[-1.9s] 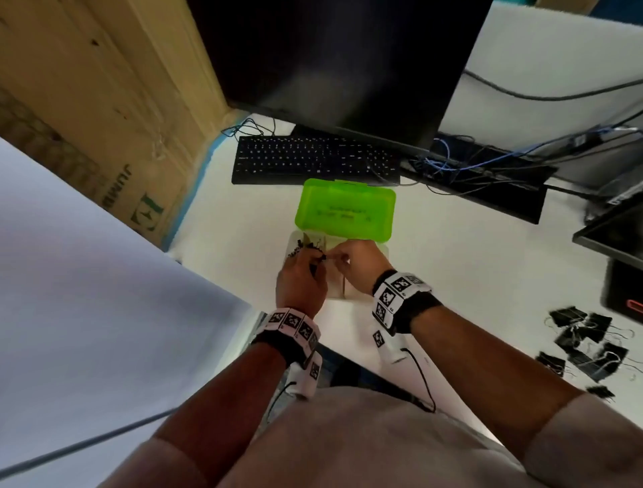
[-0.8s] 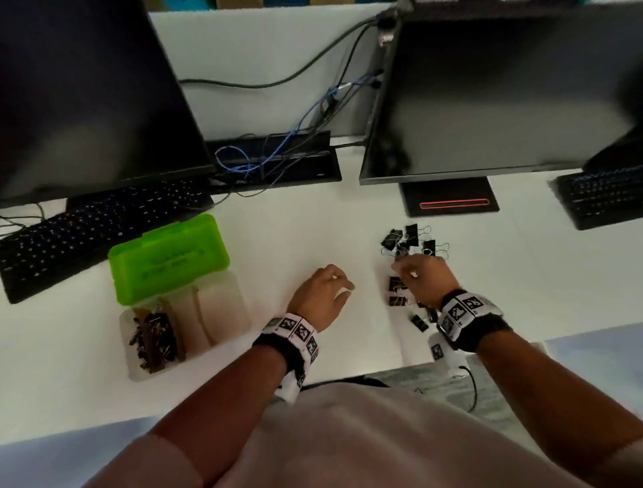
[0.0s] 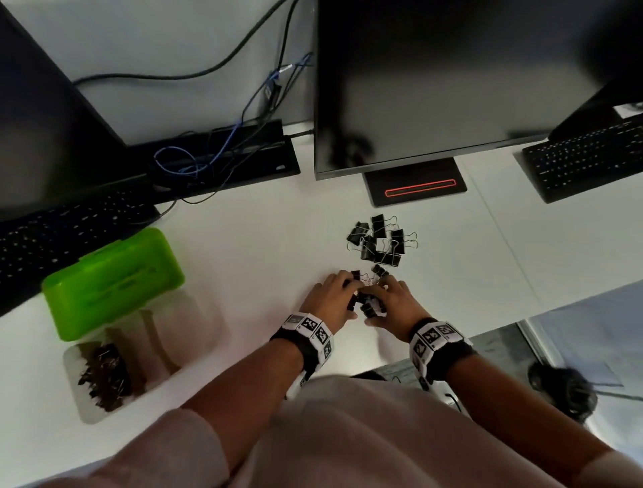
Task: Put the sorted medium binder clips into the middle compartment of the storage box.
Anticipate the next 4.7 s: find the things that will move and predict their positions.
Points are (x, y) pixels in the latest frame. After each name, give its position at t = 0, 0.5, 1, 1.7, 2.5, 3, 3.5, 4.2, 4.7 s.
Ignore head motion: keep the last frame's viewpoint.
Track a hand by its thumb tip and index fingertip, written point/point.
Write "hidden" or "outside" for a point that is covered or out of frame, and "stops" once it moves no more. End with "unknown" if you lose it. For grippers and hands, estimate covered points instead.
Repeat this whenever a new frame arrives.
bunch of medium black binder clips: (354, 292) (298, 306) (263, 303) (128, 361) (136, 370) (139, 348) (143, 354) stops
bunch of medium black binder clips: (373, 303) (320, 304) (277, 280) (135, 327) (134, 341) stops
medium black binder clip: (380, 272) (322, 271) (300, 298) (300, 298) (300, 298) (300, 298) (300, 298) (320, 293) (286, 303)
medium black binder clip: hidden (348, 269) (348, 269) (348, 269) (348, 269) (348, 269) (348, 269) (346, 282) (288, 296)
left hand: (352, 317)/(360, 283) (300, 312)/(298, 307) (266, 315)/(256, 313) (149, 361)/(122, 381) (144, 369)/(122, 360) (144, 354)/(143, 344) (254, 302)/(252, 293) (311, 299)/(322, 284) (273, 309)/(281, 306)
right hand: (368, 321)/(362, 289) (328, 316)/(319, 300) (284, 292)/(273, 278) (138, 338)/(123, 325) (135, 327)/(104, 342) (198, 296)/(180, 306) (294, 270)/(280, 276) (352, 286)/(341, 270) (294, 300)/(294, 297)

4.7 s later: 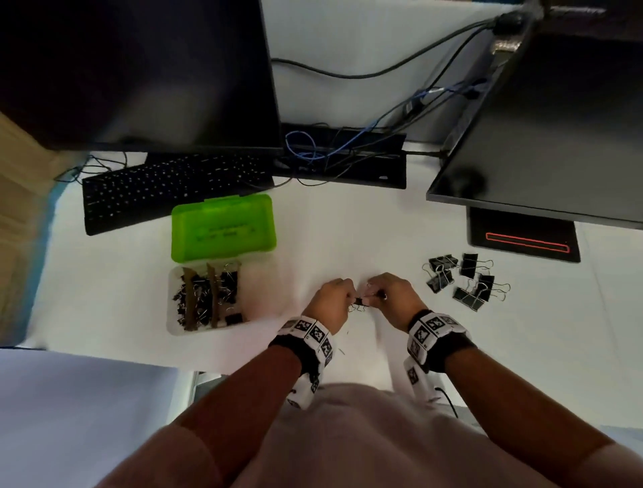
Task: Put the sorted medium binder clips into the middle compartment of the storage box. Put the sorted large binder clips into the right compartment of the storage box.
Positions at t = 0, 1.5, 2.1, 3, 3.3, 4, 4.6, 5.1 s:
medium black binder clip: (380, 295) (208, 280) (199, 257) hidden hidden hidden hidden hidden
large black binder clip: (442, 263) (442, 263) (442, 263) (442, 263) (439, 264) (433, 268) (358, 272) (246, 270)
large black binder clip: (467, 299) (467, 299) (467, 299) (467, 299) (459, 300) (441, 304) (382, 260) (266, 272)
large black binder clip: (440, 281) (440, 281) (440, 281) (440, 281) (438, 282) (432, 286) (382, 272) (374, 260)
left hand: (344, 302)/(352, 303) (230, 319)/(225, 297) (229, 317)/(232, 305) (256, 286)/(264, 280) (352, 286)/(365, 277) (424, 288)/(433, 277) (352, 276)/(347, 277) (253, 267)/(247, 266)
right hand: (366, 302)/(367, 300) (219, 275)/(211, 276) (211, 258)/(214, 259) (254, 247)/(261, 250) (417, 251)/(412, 246) (450, 296)/(456, 301) (393, 263)/(395, 262) (257, 265)/(275, 256)

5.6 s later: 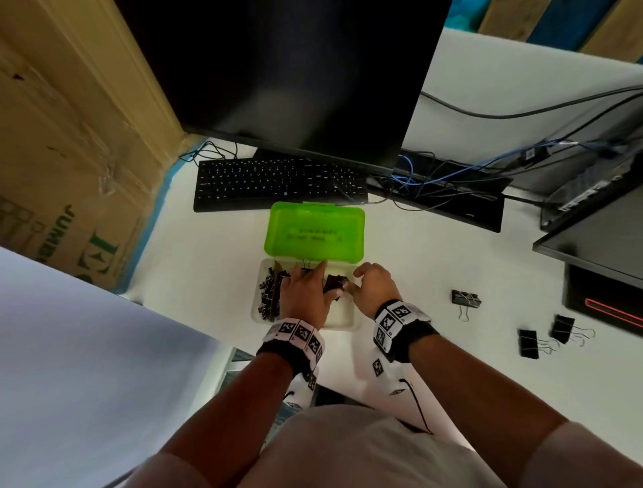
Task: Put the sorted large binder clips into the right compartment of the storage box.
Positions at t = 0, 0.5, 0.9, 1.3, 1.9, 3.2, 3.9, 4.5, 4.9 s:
large black binder clip: (465, 299) (465, 299) (461, 300) (388, 282) (443, 309) (492, 324) (431, 307) (335, 313) (338, 310)
pair of large black binder clips: (546, 336) (546, 336) (546, 336) (546, 336) hidden (542, 337) (452, 307) (358, 309) (350, 316)
left hand: (339, 289)/(324, 263) (332, 287)/(333, 276) (334, 280)/(333, 267) (359, 282)/(355, 255) (444, 322)/(449, 299) (490, 333)/(497, 312) (428, 319)/(435, 294) (333, 323)/(336, 292) (342, 325)/(344, 294)
right hand: (346, 281)/(356, 274) (370, 293)/(365, 286) (466, 309)/(467, 297) (400, 282)/(393, 289) (527, 327)/(535, 320) (561, 328)/(565, 333) (472, 307)/(468, 301) (372, 304)/(365, 305) (357, 307)/(351, 306)

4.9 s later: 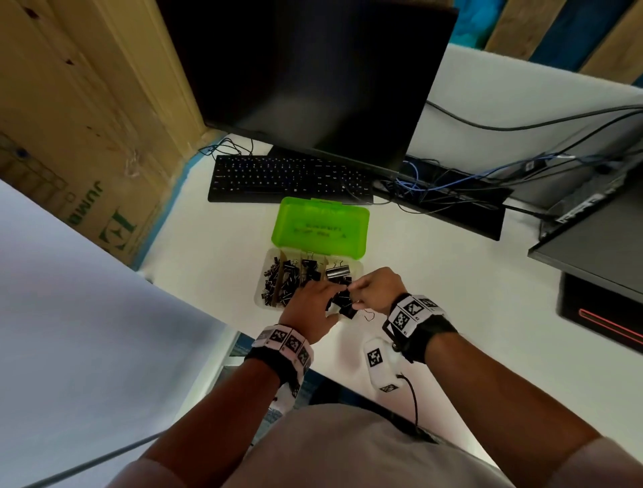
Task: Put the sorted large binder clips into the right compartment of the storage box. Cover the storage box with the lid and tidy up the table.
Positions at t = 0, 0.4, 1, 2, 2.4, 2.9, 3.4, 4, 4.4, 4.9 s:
large black binder clip: (338, 299) (341, 296) (345, 284) (333, 272) (329, 267) (330, 284) stops
pair of large black binder clips: (349, 306) (352, 304) (363, 302) (338, 273) (339, 263) stops
left hand: (340, 314)/(344, 285) (338, 311)/(344, 272) (343, 302)/(345, 284) (332, 286)/(340, 278) (330, 287)/(335, 275) (329, 291)/(334, 292) (330, 293)/(335, 294) (289, 250)/(295, 237) (284, 237)/(270, 222) (294, 234)/(284, 233)
right hand: (355, 296)/(350, 295) (350, 294)/(351, 294) (367, 294)/(370, 296) (344, 286)/(345, 278) (354, 280)/(348, 267) (360, 288)/(352, 284) (352, 300)/(361, 289) (364, 301)/(361, 292) (355, 303)/(361, 296) (371, 284)/(374, 283)

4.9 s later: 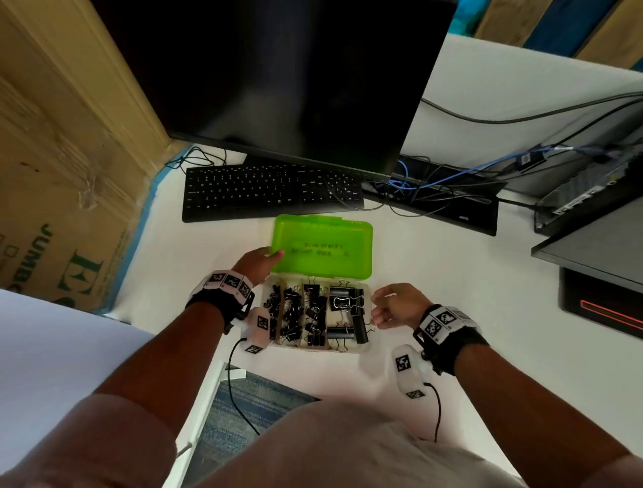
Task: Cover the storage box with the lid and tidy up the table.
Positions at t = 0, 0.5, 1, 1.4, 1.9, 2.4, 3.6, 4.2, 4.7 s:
clear storage box with green lid: (320, 279) (324, 280) (320, 314) (320, 321) (322, 321) (328, 312) (335, 295) stops
left hand: (283, 253)/(272, 251) (284, 257)/(270, 244) (262, 253)/(277, 272) (287, 304)/(271, 295) (294, 314)/(284, 303) (303, 315)/(284, 302) (318, 344)/(321, 279) (321, 352)/(324, 283) (323, 354)/(325, 283)
right hand: (373, 301)/(376, 300) (374, 316)/(375, 286) (386, 308)/(373, 296) (364, 334)/(367, 341) (369, 334)/(380, 324) (377, 325)/(379, 316) (371, 310)/(370, 318) (365, 316)/(374, 319) (365, 306)/(369, 308)

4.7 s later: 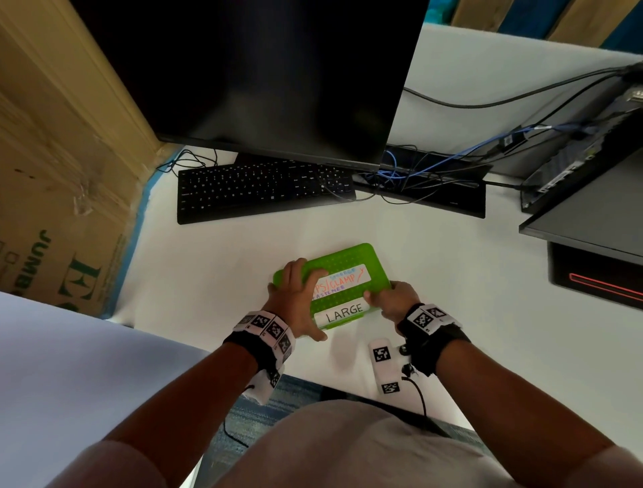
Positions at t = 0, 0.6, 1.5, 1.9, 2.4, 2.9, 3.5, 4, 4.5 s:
left hand: (326, 341)/(323, 272) (335, 328)/(322, 271) (338, 327)/(333, 269) (343, 324)/(336, 267) (329, 331)/(343, 275) (339, 330)/(341, 274) (336, 333)/(342, 276) (342, 327)/(344, 278) (330, 333)/(349, 283)
right hand: (363, 293)/(368, 294) (352, 292)/(352, 305) (359, 287)/(355, 305) (363, 281)/(352, 293) (362, 288)/(356, 304) (365, 287)/(377, 294) (359, 288)/(363, 296) (361, 303)/(399, 246) (360, 324)/(357, 279)

